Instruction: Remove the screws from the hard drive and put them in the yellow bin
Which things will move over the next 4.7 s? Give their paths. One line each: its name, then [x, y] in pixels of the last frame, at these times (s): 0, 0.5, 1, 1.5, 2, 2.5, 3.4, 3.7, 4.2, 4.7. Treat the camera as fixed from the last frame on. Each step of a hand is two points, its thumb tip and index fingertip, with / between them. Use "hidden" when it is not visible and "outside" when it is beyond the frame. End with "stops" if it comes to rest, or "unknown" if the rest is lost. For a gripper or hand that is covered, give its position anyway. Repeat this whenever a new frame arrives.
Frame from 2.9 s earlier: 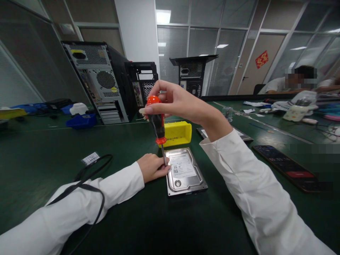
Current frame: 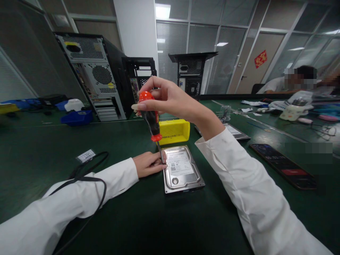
left hand: [166, 168]/[163, 165] [166, 166]/[163, 167] [166, 167]/[163, 168] [166, 166]/[163, 167] [166, 166]/[162, 167] [167, 165]/[162, 167] [173, 173]/[156, 173] [173, 172]/[155, 173] [170, 163]/[157, 172] [168, 163]/[158, 172]
right hand: [140, 108]/[142, 98] [146, 106]/[143, 97] [139, 108]/[143, 105] [140, 110]/[143, 105] [145, 99]/[139, 104] [141, 103]/[136, 104] [146, 95]/[144, 108] [141, 109]/[151, 107] [144, 97]/[148, 103] [147, 99]/[146, 101]

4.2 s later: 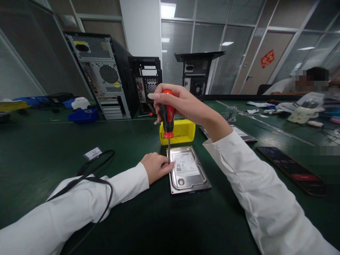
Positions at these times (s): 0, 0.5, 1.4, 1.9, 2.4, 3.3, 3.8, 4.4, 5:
red and black screwdriver: [168, 120] [167, 120] [168, 120] [168, 120] [165, 121] [168, 120] [169, 122] [170, 120] [174, 117]
left hand: [175, 163]/[162, 172] [173, 163]/[163, 171] [174, 172]/[161, 171] [168, 168]/[169, 164] [171, 169]/[171, 167] [170, 168]/[169, 164] [169, 169]/[170, 165] [170, 172]/[169, 169] [169, 169]/[167, 167]
right hand: [155, 97]/[158, 103] [158, 99]/[156, 101] [158, 101]/[156, 102] [158, 102]/[155, 102] [153, 105]/[152, 104] [155, 105]/[155, 105] [157, 106]/[155, 104] [159, 102]/[157, 102] [165, 99]/[161, 98]

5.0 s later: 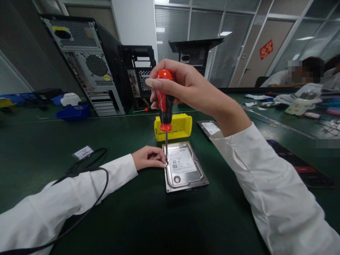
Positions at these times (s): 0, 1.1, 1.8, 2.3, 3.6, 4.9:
red and black screwdriver: [166, 108] [174, 112] [173, 115] [174, 114] [168, 115] [166, 116]
small metal screw: [167, 162] [167, 162] [130, 215] [166, 168] [168, 162] [168, 162]
left hand: [165, 167]/[163, 164] [98, 235]/[103, 214] [133, 209]/[127, 213] [164, 171]/[164, 169] [165, 162]/[165, 163] [168, 163]/[166, 162]
right hand: [154, 86]/[150, 86] [166, 91]/[162, 91] [165, 93]/[161, 93] [165, 93]/[163, 92] [159, 90]/[159, 90] [156, 91]/[156, 90]

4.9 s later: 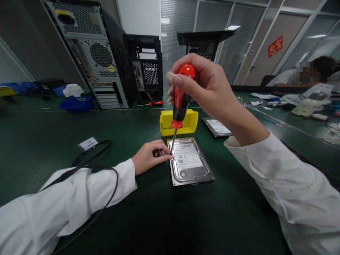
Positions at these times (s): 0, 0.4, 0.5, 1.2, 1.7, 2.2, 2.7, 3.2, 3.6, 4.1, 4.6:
red and black screwdriver: [180, 108] [180, 109] [179, 109] [178, 110] [178, 109] [175, 108] [178, 108] [178, 108] [170, 106] stops
left hand: [173, 158]/[171, 156] [170, 161]/[172, 157] [170, 161]/[171, 158] [174, 160]/[171, 158] [173, 159]/[170, 158] [174, 159]/[170, 158] [170, 158]/[170, 155] [169, 154]/[170, 156] [174, 152]/[171, 149] stops
right hand: [172, 80]/[171, 80] [172, 80]/[171, 82] [173, 79]/[171, 81] [171, 79]/[169, 82] [171, 82]/[169, 81] [175, 73]/[164, 76] [180, 66]/[169, 72] [170, 78]/[176, 78] [167, 79]/[166, 74] [171, 72]/[151, 73] [168, 73]/[160, 76]

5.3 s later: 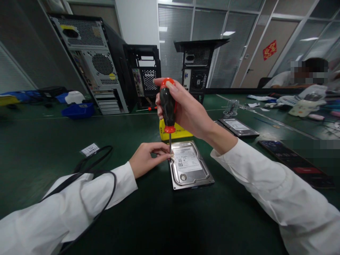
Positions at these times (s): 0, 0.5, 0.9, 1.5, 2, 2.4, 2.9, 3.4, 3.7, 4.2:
right hand: [167, 84]/[155, 83] [164, 88]/[159, 86] [165, 88]/[159, 85] [166, 86]/[160, 86] [166, 86]/[159, 85] [162, 97]/[170, 87] [162, 90]/[161, 86] [167, 80]/[154, 89] [160, 93]/[165, 91] [157, 94]/[163, 91]

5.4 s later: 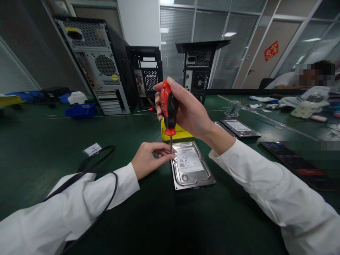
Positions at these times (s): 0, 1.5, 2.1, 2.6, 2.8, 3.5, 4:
right hand: [169, 80]/[158, 91] [164, 86]/[164, 90] [164, 88]/[164, 88] [171, 78]/[156, 89] [162, 89]/[166, 90] [167, 83]/[168, 89] [163, 87]/[168, 91]

